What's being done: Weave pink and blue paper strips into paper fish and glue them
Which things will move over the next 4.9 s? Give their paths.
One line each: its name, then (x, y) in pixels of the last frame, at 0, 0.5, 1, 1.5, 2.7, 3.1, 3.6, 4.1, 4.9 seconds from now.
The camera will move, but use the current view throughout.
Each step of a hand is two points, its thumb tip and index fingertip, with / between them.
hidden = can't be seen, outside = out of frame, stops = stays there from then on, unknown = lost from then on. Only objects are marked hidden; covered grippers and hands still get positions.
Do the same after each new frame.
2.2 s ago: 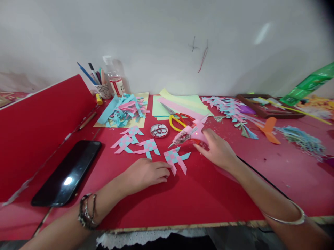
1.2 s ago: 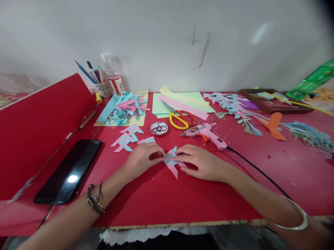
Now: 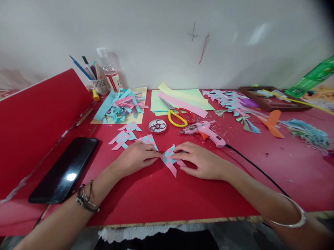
pink and blue woven paper fish: (169, 158) (169, 157) (169, 157) (169, 157) (145, 152) (134, 147) stops
pink and blue woven paper fish: (149, 140) (149, 140) (149, 140) (149, 141) (134, 125) (121, 126) (128, 129) (125, 124) (174, 164)
left hand: (156, 158)/(162, 157) (153, 157)/(164, 157) (153, 159)/(164, 156) (144, 143)/(148, 134) (131, 130)/(130, 140) (117, 123)/(121, 135) (131, 134)/(127, 129) (124, 124)/(125, 131) (151, 127)/(153, 127)
right hand: (183, 167)/(172, 160) (183, 167)/(172, 161) (183, 167)/(172, 160) (182, 168)/(171, 160) (148, 165)/(144, 157) (133, 151)/(133, 147) (146, 135)/(142, 134) (167, 144)/(163, 145) (175, 159)/(174, 160)

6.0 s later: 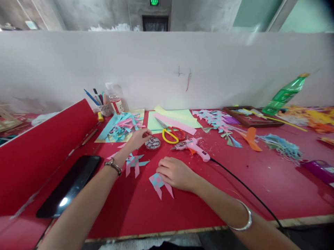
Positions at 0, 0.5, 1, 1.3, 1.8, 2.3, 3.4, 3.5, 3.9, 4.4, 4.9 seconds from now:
left hand: (150, 136)/(151, 136) (149, 138)/(151, 137) (151, 147)/(153, 147) (153, 147)/(154, 148) (155, 148)/(156, 148) (154, 146)/(154, 148) (153, 145)/(154, 147) (153, 145)/(154, 146) (155, 147)/(154, 149) (141, 158)/(141, 160) (136, 151)/(135, 153)
right hand: (159, 174)/(159, 175) (160, 175)/(160, 176) (160, 175)/(160, 176) (160, 174)/(161, 176) (160, 175)/(160, 176) (160, 174)/(160, 176) (161, 174)/(160, 175) (161, 174)/(160, 175) (164, 165)/(161, 162) (192, 144)/(192, 146) (198, 149)/(199, 149)

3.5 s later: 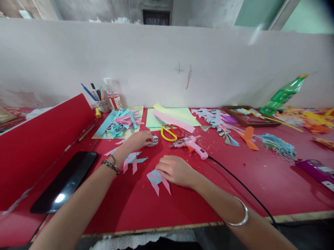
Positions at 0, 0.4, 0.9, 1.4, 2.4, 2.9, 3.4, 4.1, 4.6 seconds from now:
pink hot glue gun: (189, 142) (189, 142) (186, 143) (188, 141) (170, 153) (170, 154) (169, 154) (171, 149) (181, 139)
left hand: (151, 142)/(152, 143) (154, 144)/(152, 145) (139, 155)/(139, 156) (133, 148)/(133, 150) (127, 143)/(128, 142) (127, 142)/(127, 145) (127, 143)/(127, 145) (128, 143)/(128, 143) (142, 162)/(143, 161)
right hand: (158, 171)/(158, 172) (162, 162)/(158, 159) (190, 142)/(190, 143) (196, 147)/(197, 147) (175, 164)/(175, 152) (176, 164)/(175, 152) (177, 163)/(175, 152) (176, 161)/(177, 149) (182, 151)/(188, 146)

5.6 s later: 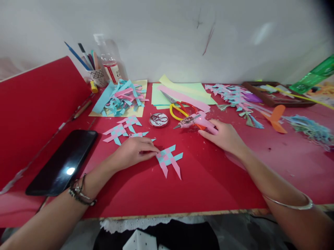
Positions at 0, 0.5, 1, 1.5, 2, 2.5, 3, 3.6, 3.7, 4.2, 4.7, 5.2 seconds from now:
pink and blue woven paper fish: (166, 157) (166, 157) (166, 157) (168, 158) (169, 158) (169, 158) (169, 157) (169, 158) (169, 158) (169, 158) (168, 158) (170, 163)
left hand: (156, 154)/(160, 155) (157, 155)/(159, 157) (156, 157)/(155, 156) (157, 157)/(157, 158) (159, 158)/(159, 158) (160, 158)/(158, 157) (159, 157)/(160, 158) (158, 159)/(161, 159) (158, 158)/(161, 157) (156, 159)/(161, 160) (155, 158)/(155, 155) (160, 160)/(149, 156)
right hand: (200, 131)/(205, 121) (200, 132)/(203, 124) (200, 132)/(207, 124) (185, 162)/(181, 146) (179, 171)/(173, 153) (179, 170)/(173, 152) (179, 170)/(173, 152) (179, 170)/(173, 153) (179, 170)/(173, 152) (179, 170)/(173, 153) (180, 170)/(174, 154) (181, 158)/(172, 148)

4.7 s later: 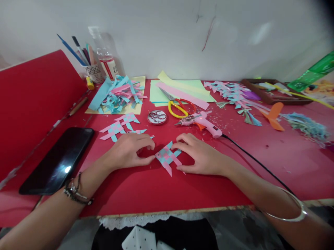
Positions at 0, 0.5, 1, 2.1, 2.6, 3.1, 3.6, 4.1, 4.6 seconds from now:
pink and blue woven paper fish: (166, 156) (168, 161) (173, 146) (138, 134) stops
pink and blue woven paper fish: (127, 118) (127, 118) (127, 118) (127, 118) (127, 118) (126, 117) (117, 89) (167, 151) (169, 154)
left hand: (153, 156)/(152, 152) (158, 158)/(146, 154) (167, 152)/(164, 156) (132, 135)/(126, 144) (129, 119)/(124, 114) (130, 119)/(125, 114) (120, 95)/(114, 96) (166, 151)/(167, 141) (162, 154)/(166, 143)
right hand: (178, 168)/(172, 151) (180, 155)/(170, 146) (188, 142)/(184, 144) (188, 153)/(184, 157) (190, 149)/(181, 153) (193, 149)/(188, 156) (194, 147)/(186, 152) (210, 126)/(203, 126) (203, 128)/(207, 124)

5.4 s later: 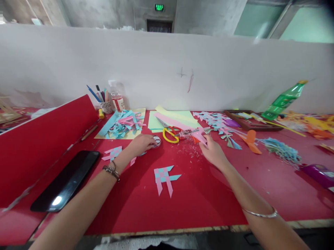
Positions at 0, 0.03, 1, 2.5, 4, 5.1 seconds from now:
pink hot glue gun: (197, 134) (197, 134) (195, 135) (194, 136) (194, 137) (182, 143)
left hand: (154, 145)/(157, 146) (154, 145)/(156, 146) (151, 145)/(152, 147) (152, 143)/(155, 144) (149, 144)/(150, 144) (142, 151)/(139, 153)
right hand: (202, 143)/(202, 136) (201, 143)/(201, 136) (200, 144)/(200, 138) (199, 145)/(199, 139) (199, 145)/(198, 139) (188, 155)/(186, 146)

